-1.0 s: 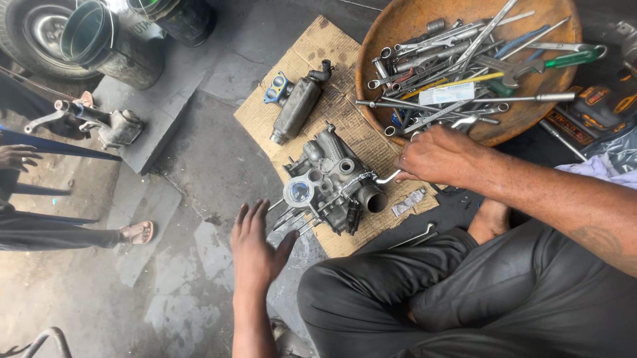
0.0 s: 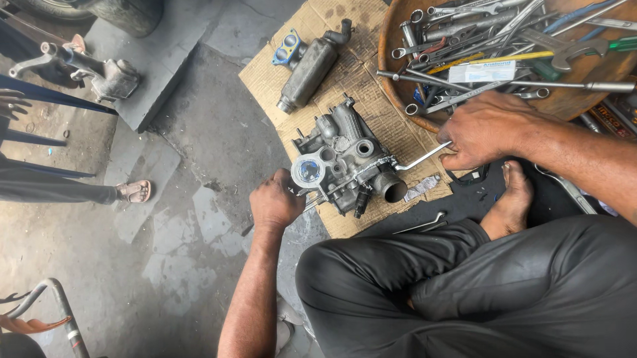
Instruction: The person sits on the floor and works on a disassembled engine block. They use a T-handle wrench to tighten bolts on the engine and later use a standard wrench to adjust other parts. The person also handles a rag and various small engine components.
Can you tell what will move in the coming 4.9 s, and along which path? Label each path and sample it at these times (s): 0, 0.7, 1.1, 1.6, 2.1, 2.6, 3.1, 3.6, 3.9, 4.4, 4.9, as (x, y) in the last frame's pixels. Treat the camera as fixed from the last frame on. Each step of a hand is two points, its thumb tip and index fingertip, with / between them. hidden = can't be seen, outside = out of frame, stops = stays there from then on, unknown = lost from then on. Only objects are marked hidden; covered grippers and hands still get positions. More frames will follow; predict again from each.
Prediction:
gray metal engine block: (341, 165) (340, 166) (342, 176) (344, 174) (347, 174) (344, 175) (344, 181) (342, 180) (344, 166) (340, 163) (339, 166)
silver offset ring wrench: (431, 154) (429, 155) (442, 152) (372, 206) (377, 203) (377, 203) (380, 208) (376, 207) (380, 241) (413, 175) (423, 154)
right hand: (448, 164)/(457, 147) (437, 173)/(447, 149) (459, 159)/(463, 138) (400, 202)/(407, 196) (396, 202)/(414, 188) (386, 211)/(419, 188) (387, 213)/(419, 192) (385, 210)/(413, 191) (405, 246)/(418, 227) (425, 184)/(436, 169) (425, 165)/(432, 148)

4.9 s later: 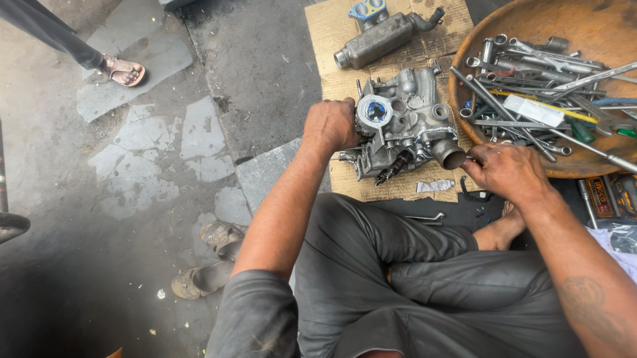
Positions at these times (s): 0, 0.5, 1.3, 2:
silver offset ring wrench: (467, 156) (462, 158) (456, 161) (452, 164)
right hand: (465, 165)/(476, 155) (453, 177)/(474, 166) (448, 181)/(473, 173) (443, 186)/(468, 177)

